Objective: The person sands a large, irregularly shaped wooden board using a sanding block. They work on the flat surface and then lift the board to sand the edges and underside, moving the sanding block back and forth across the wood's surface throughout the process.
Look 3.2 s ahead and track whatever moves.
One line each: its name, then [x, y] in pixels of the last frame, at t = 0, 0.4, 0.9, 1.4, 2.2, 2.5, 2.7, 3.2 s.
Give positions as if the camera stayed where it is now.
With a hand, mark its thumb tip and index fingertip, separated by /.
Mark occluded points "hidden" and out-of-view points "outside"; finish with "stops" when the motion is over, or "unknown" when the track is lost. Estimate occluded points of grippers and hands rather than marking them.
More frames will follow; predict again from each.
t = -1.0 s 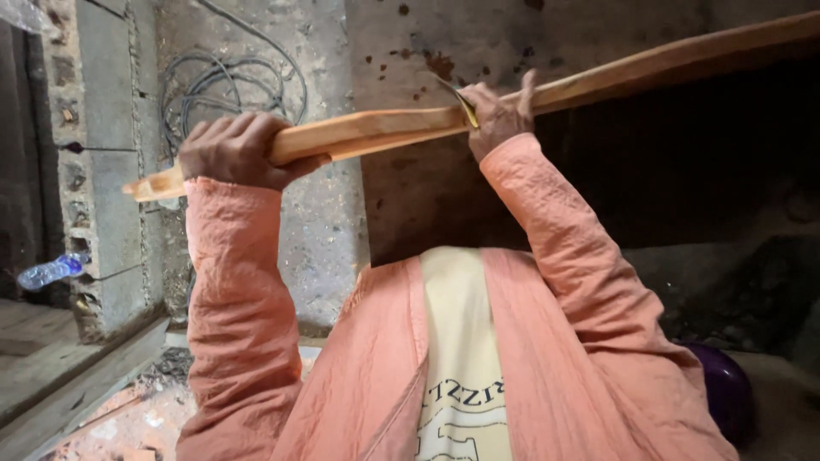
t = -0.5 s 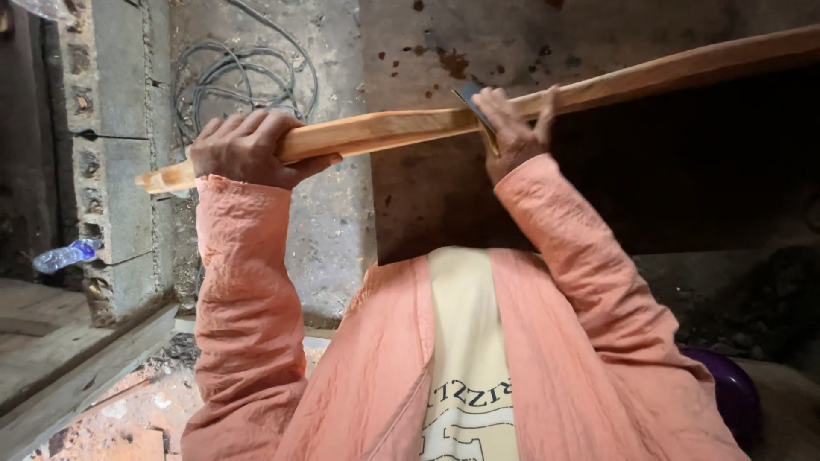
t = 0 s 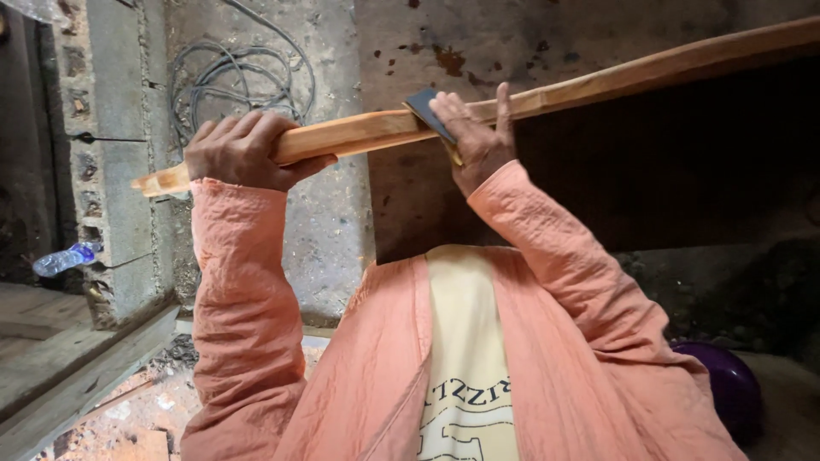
gray and yellow sanding pad: [434, 119] [429, 120] [478, 123] [485, 120] [492, 102] [499, 96] [495, 111] [558, 109]
right hand: [460, 131]/[437, 102] [440, 140]/[430, 106] [492, 146]/[486, 104] [504, 126]/[491, 101] [507, 100]/[501, 86] [528, 95]/[510, 90] [519, 110]/[501, 96] [586, 105]/[572, 87]

